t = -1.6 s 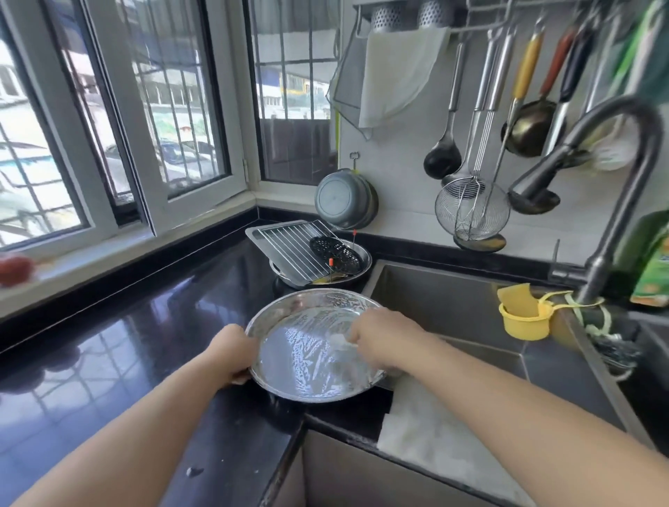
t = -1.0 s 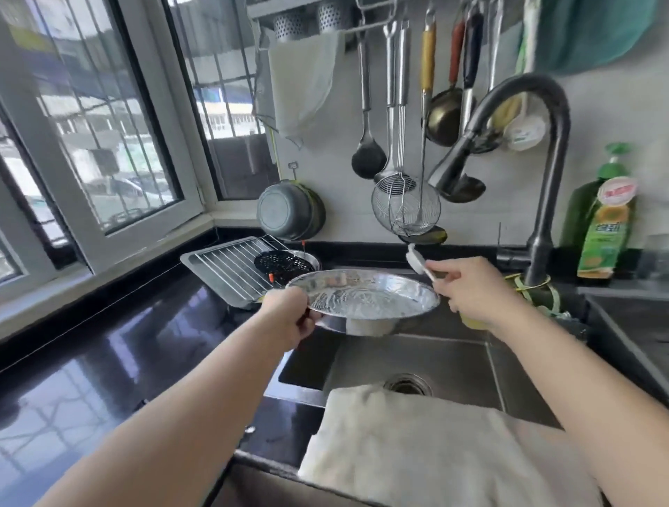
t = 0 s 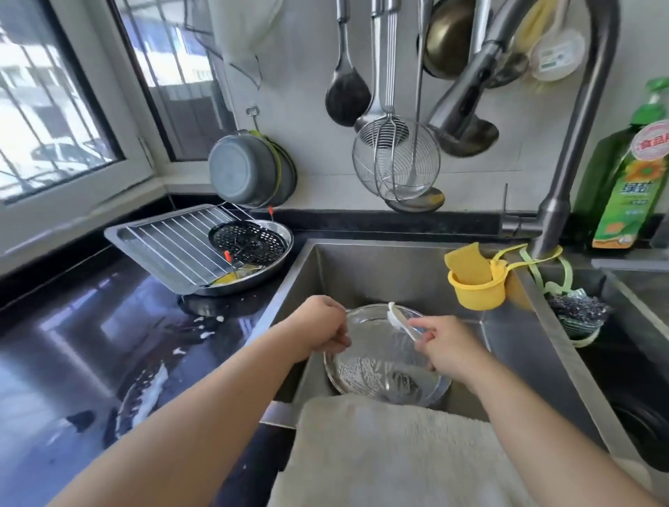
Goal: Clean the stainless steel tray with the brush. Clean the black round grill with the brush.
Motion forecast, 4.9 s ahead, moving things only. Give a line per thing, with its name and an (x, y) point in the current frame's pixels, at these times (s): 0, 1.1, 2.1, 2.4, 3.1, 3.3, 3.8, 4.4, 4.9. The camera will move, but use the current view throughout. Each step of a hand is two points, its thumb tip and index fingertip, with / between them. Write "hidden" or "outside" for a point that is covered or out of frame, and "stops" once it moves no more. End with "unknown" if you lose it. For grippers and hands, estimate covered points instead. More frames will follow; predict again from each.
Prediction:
small white brush: (401, 321) (324, 288) (448, 268) (456, 245) (436, 260) (452, 256) (433, 266) (446, 261) (449, 264)
black round perforated grill: (248, 243) (249, 243) (399, 305) (410, 287) (434, 304) (436, 305) (425, 299) stops
left hand: (337, 324)/(348, 324) (212, 236)/(216, 235) (359, 278)/(368, 281) (372, 267)/(387, 268) (401, 269)/(419, 279) (401, 268)/(418, 279) (391, 262)/(408, 276) stops
right hand: (419, 343)/(407, 321) (342, 311)/(317, 301) (469, 287)/(457, 250) (473, 271)/(460, 235) (461, 286)/(443, 256) (474, 283)/(458, 249) (458, 291)/(439, 260) (476, 286)/(454, 254) (477, 287)/(457, 258)

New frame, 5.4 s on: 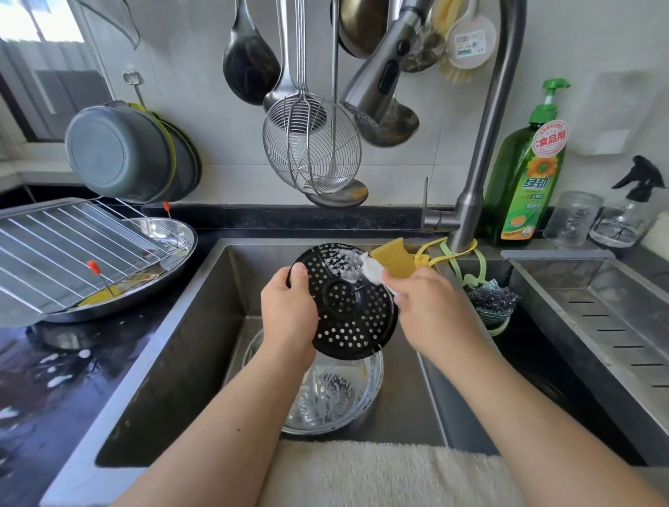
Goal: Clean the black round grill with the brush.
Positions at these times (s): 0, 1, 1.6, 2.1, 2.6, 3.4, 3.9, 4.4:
small white brush: (374, 271) (338, 267) (344, 265) (339, 275) (326, 286) (336, 279) (355, 267) (345, 281)
black round perforated grill: (341, 299) (362, 301) (363, 303) (364, 295) (364, 279) (362, 294) (360, 300) (345, 295)
left hand: (295, 264)/(316, 279) (334, 280)/(349, 279) (339, 301)/(354, 284) (341, 316)/(354, 284) (335, 322)/(352, 274) (331, 300)/(345, 278) (327, 313)/(343, 272) (319, 310)/(329, 267)
right hand: (401, 292)/(381, 261) (369, 294)/(348, 256) (380, 290)/(357, 254) (372, 296)/(347, 265) (360, 306)/(330, 277) (373, 303)/(343, 271) (387, 289)/(362, 258) (378, 300)/(351, 271)

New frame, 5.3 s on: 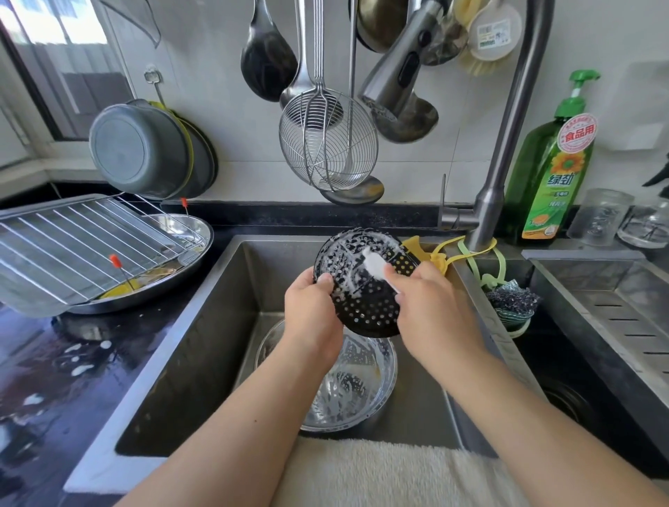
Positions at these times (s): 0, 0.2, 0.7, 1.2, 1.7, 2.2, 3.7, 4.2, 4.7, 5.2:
small white brush: (375, 266) (340, 284) (363, 268) (352, 279) (379, 261) (353, 284) (327, 293) (356, 279) (334, 292) (341, 296)
black round perforated grill: (365, 282) (362, 275) (358, 274) (355, 279) (354, 279) (345, 278) (347, 266) (331, 250) (341, 247) (383, 282)
left hand: (328, 283)/(345, 274) (326, 277)/(334, 273) (322, 269)/(345, 264) (315, 267)/(333, 262) (312, 267)/(330, 262) (303, 262)/(323, 258) (298, 255)/(328, 258) (294, 256)/(318, 247) (303, 251)/(343, 247) (308, 251)/(365, 260)
right hand: (406, 293)/(388, 254) (373, 305)/(348, 275) (389, 294)/(374, 258) (386, 304)/(360, 268) (407, 291)/(392, 248) (386, 312)/(365, 273) (358, 314)/(330, 287) (386, 306)/(361, 273) (365, 309)/(338, 282) (378, 314)/(348, 287)

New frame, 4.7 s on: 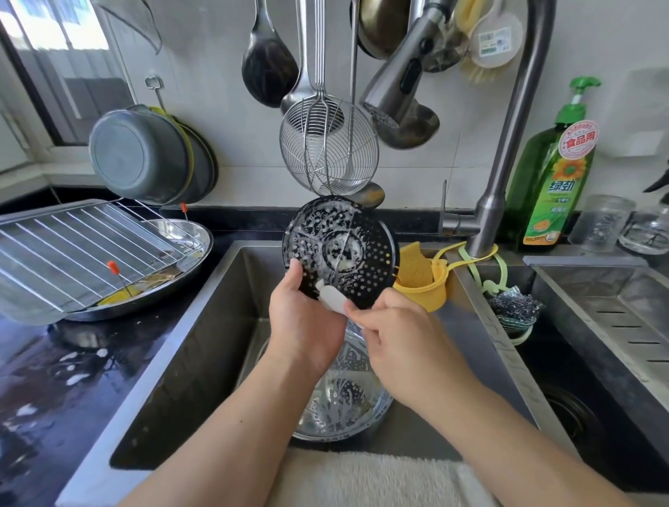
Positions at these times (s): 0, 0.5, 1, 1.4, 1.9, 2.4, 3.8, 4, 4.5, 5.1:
small white brush: (333, 299) (341, 303) (388, 261) (371, 263) (343, 293) (349, 303) (333, 313) (373, 285) (352, 298) (365, 287)
black round perforated grill: (341, 253) (383, 289) (393, 308) (384, 301) (378, 282) (331, 272) (328, 263) (324, 264) (325, 271) (321, 271)
left hand: (303, 258)/(343, 254) (307, 257)/(365, 266) (371, 323)/(388, 281) (361, 313)/(373, 276) (334, 287)/(354, 262) (294, 284)/(302, 271) (284, 267)/(299, 258) (282, 270)/(294, 257) (282, 275)/(293, 263) (277, 273)/(287, 263)
right hand: (365, 317)/(338, 289) (379, 322)/(348, 294) (417, 297)/(400, 253) (402, 294)/(381, 259) (376, 316)/(347, 284) (386, 321)/(357, 293) (367, 332)/(341, 307) (406, 310)/(381, 279) (387, 319)/(362, 292) (395, 309)/(374, 281)

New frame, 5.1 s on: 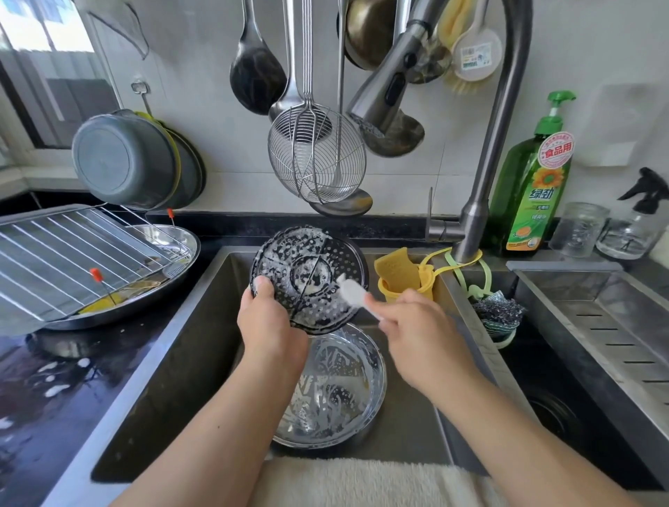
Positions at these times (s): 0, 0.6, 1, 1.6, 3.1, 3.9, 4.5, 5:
small white brush: (353, 293) (381, 269) (358, 291) (378, 275) (389, 289) (375, 297) (362, 327) (369, 306)
black round perforated grill: (310, 277) (336, 289) (333, 297) (333, 293) (337, 309) (324, 298) (319, 300) (344, 310)
left hand: (266, 279)/(276, 270) (291, 270)/(310, 272) (289, 272)/(310, 273) (287, 272)/(305, 274) (294, 284)/(308, 286) (279, 284)/(295, 286) (270, 284)/(288, 286) (302, 289)/(318, 292)
right hand: (383, 315)/(363, 287) (409, 297)/(395, 267) (389, 311)/(371, 282) (408, 297)/(390, 269) (424, 306)/(399, 293) (409, 316)/(386, 297) (399, 332)/(374, 316) (402, 322)/(381, 299)

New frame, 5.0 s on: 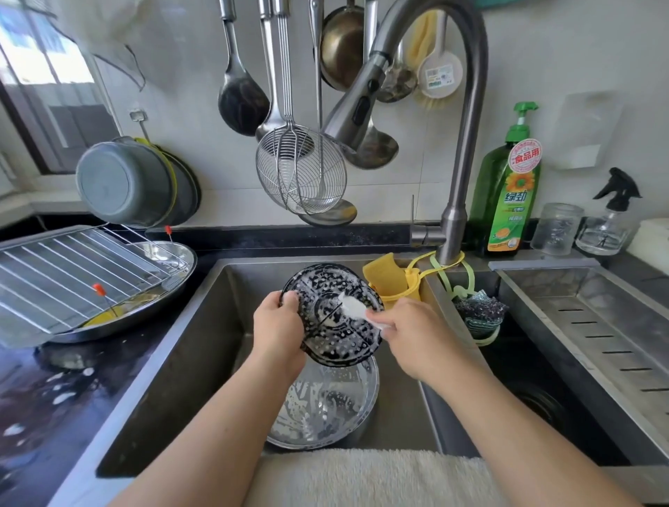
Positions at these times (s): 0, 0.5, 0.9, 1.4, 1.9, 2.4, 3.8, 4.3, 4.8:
small white brush: (355, 308) (337, 311) (357, 286) (397, 276) (402, 265) (405, 265) (350, 278) (337, 285) (330, 291)
black round perforated grill: (331, 313) (340, 314) (348, 319) (329, 314) (336, 281) (331, 318) (348, 308) (348, 307) (350, 323)
left hand: (291, 294)/(306, 297) (299, 291)/(313, 301) (308, 294)/(324, 301) (282, 304)/(293, 278) (305, 304)/(311, 272) (313, 302)/(308, 310) (340, 325)/(345, 299) (341, 323)/(348, 297) (343, 329)/(352, 309)
right hand: (386, 322)/(366, 301) (365, 330)/(345, 308) (386, 310)/(367, 284) (418, 301)/(405, 276) (420, 289)/(414, 260) (422, 291)/(417, 262) (378, 301)/(360, 273) (365, 308)/(347, 279) (359, 316)/(337, 287)

